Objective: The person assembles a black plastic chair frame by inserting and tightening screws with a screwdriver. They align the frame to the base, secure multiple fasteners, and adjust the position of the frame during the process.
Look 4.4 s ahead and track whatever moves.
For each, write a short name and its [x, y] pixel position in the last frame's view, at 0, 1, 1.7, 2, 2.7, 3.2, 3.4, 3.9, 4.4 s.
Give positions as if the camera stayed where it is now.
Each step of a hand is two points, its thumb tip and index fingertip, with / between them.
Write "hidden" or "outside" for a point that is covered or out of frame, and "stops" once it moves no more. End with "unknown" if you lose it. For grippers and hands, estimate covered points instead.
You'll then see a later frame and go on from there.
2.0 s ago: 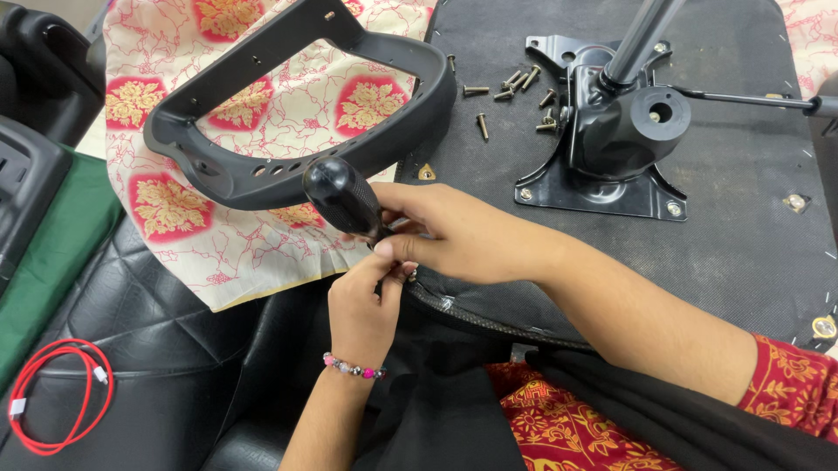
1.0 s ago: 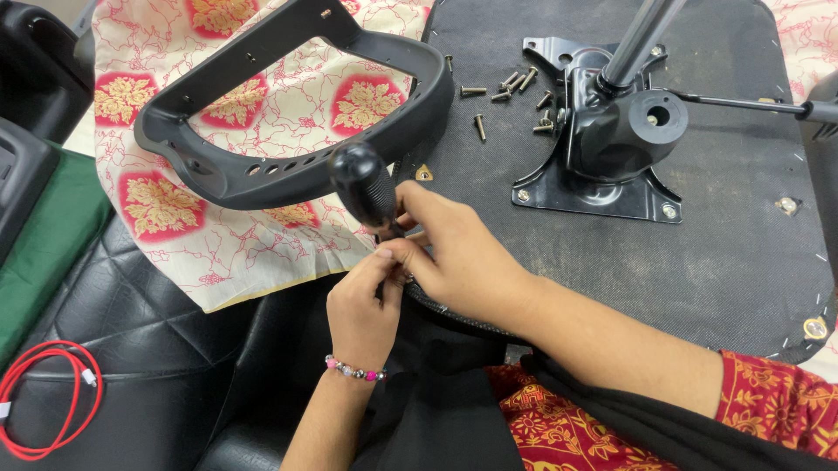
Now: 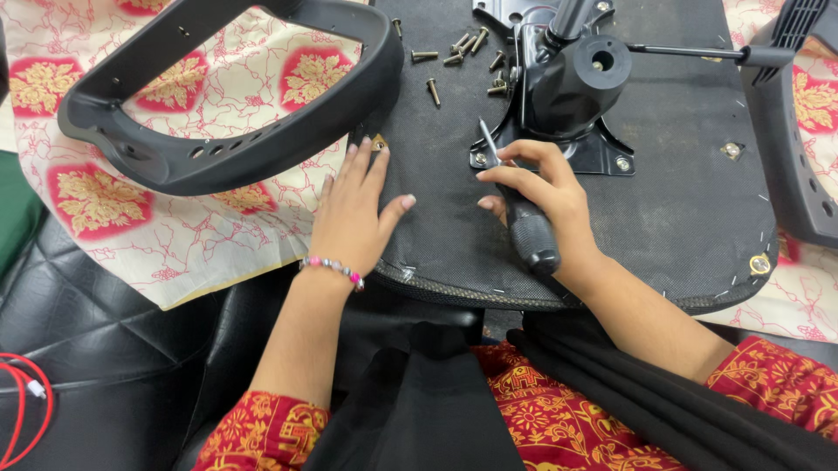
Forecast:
black-handled screwdriver: [517, 203] [528, 180] [501, 191] [487, 186] [457, 162] stops
metal screw: [433, 92] hidden [388, 146] [388, 148] [382, 140] [360, 131] [366, 127] [366, 117] [371, 117]
left hand: [410, 201]/[380, 151] [441, 117]/[441, 74] [379, 163]/[381, 137] [379, 161]/[375, 142] [384, 153]/[383, 146] [370, 148]/[356, 122] [375, 149]/[360, 121] [381, 144]/[362, 105] [372, 156]/[351, 129]
right hand: [485, 201]/[484, 179] [494, 186]/[500, 148] [479, 195]/[479, 160] [492, 199]/[467, 169] [471, 166]/[443, 146] [445, 143]/[434, 119] [406, 137]/[388, 113] [382, 139]/[380, 128] [386, 134]/[382, 124]

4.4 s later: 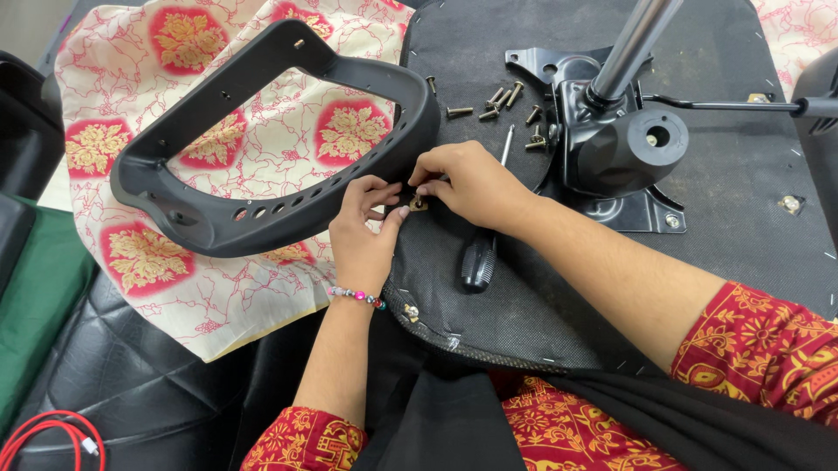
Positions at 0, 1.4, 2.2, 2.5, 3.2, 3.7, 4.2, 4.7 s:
left hand: [405, 209]/[384, 185] [419, 205]/[410, 182] [416, 203]/[410, 175] [424, 198]/[409, 176] [422, 195]/[418, 170] [420, 198]/[411, 173] stops
right hand: [421, 190]/[416, 180] [425, 199]/[426, 190] [421, 198]/[426, 188] [428, 203]/[428, 185] [415, 203]/[451, 194] [424, 200]/[433, 190] [433, 196]/[428, 180] [418, 196]/[454, 196]

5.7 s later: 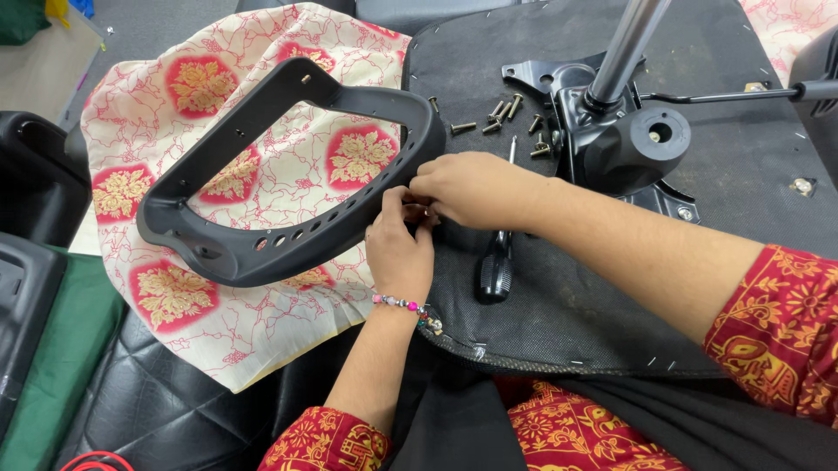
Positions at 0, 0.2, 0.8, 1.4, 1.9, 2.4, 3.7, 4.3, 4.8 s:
right hand: [434, 214]/[423, 201] [434, 219]/[431, 209] [433, 222]/[431, 211] [430, 226]/[464, 222] [440, 224]/[431, 212] [437, 218]/[431, 205] [442, 223]/[442, 218] [426, 218]/[437, 216] [441, 224]/[434, 216]

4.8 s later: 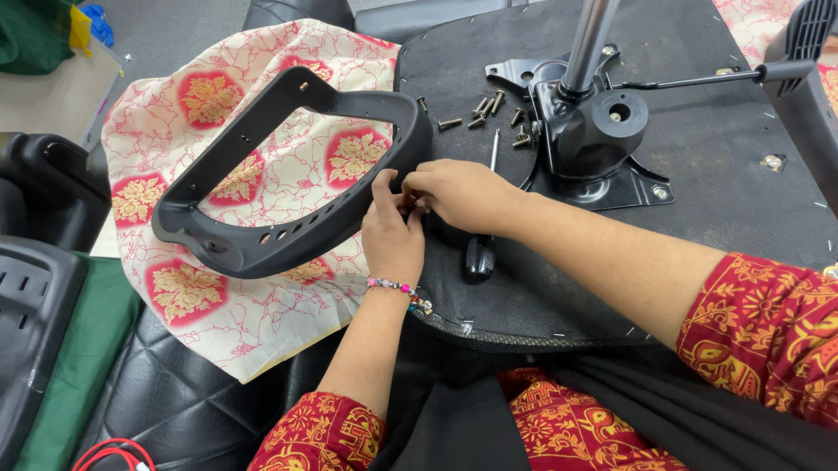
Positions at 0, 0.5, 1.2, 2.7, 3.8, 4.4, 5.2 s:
black-handled screwdriver: [486, 217] [486, 217] [490, 213] [418, 123] [404, 128] [468, 190] [468, 205]
left hand: [415, 209]/[393, 174] [418, 209]/[391, 170] [429, 206]/[421, 199] [419, 204]/[416, 194] [427, 203]/[418, 195] [425, 204]/[428, 191] [439, 201]/[427, 193]
right hand: [422, 205]/[416, 198] [418, 207]/[425, 199] [504, 190]/[486, 178] [405, 170]/[401, 122] [377, 156]/[396, 128] [451, 189]/[456, 172] [466, 219]/[445, 190]

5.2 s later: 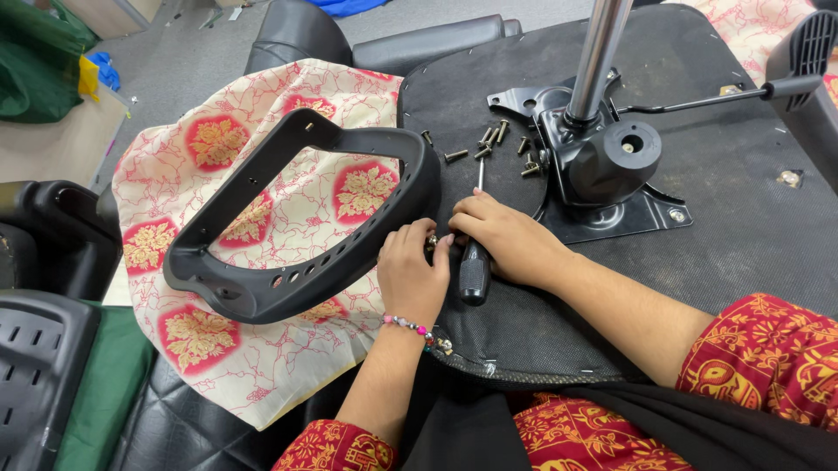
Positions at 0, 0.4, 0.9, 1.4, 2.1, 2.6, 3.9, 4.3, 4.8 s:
left hand: [448, 237]/[435, 229] [440, 239]/[428, 235] [441, 236]/[423, 249] [449, 246]/[421, 237] [441, 239]/[416, 244] [432, 248]/[429, 228] [431, 255]/[437, 236] [441, 239]/[426, 241] [440, 234]/[422, 242]

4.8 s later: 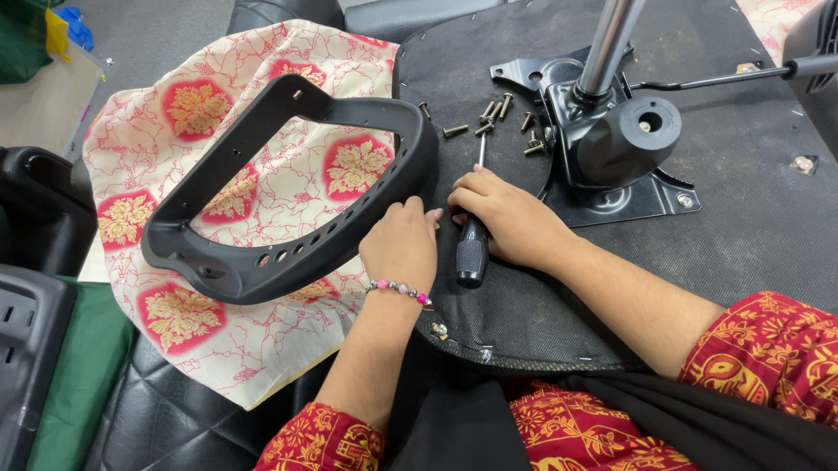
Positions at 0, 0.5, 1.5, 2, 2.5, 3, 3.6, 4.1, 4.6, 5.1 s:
black-handled screwdriver: [475, 220] [475, 218] [473, 217] [469, 216] [471, 216] [471, 214] [474, 214] [473, 211] [505, 189] [538, 162]
metal screw: [483, 130] [483, 130] [483, 130] [483, 130] [483, 130] [483, 130] [483, 130] [483, 130] [454, 145] [446, 161]
left hand: [436, 212]/[417, 220] [436, 224]/[422, 208] [434, 218]/[419, 218] [434, 210]/[403, 219] [424, 221]/[419, 215] [433, 212]/[416, 221] [436, 213]/[412, 212] [423, 217]/[421, 216] [433, 216]/[412, 220] [427, 230]/[418, 217]
right hand: [475, 232]/[458, 210] [473, 227]/[456, 205] [471, 229]/[448, 203] [470, 228]/[447, 203] [472, 226]/[445, 201] [474, 226]/[448, 201] [473, 224]/[449, 202] [460, 218]/[447, 199] [466, 187]/[468, 158] [479, 164]/[494, 151]

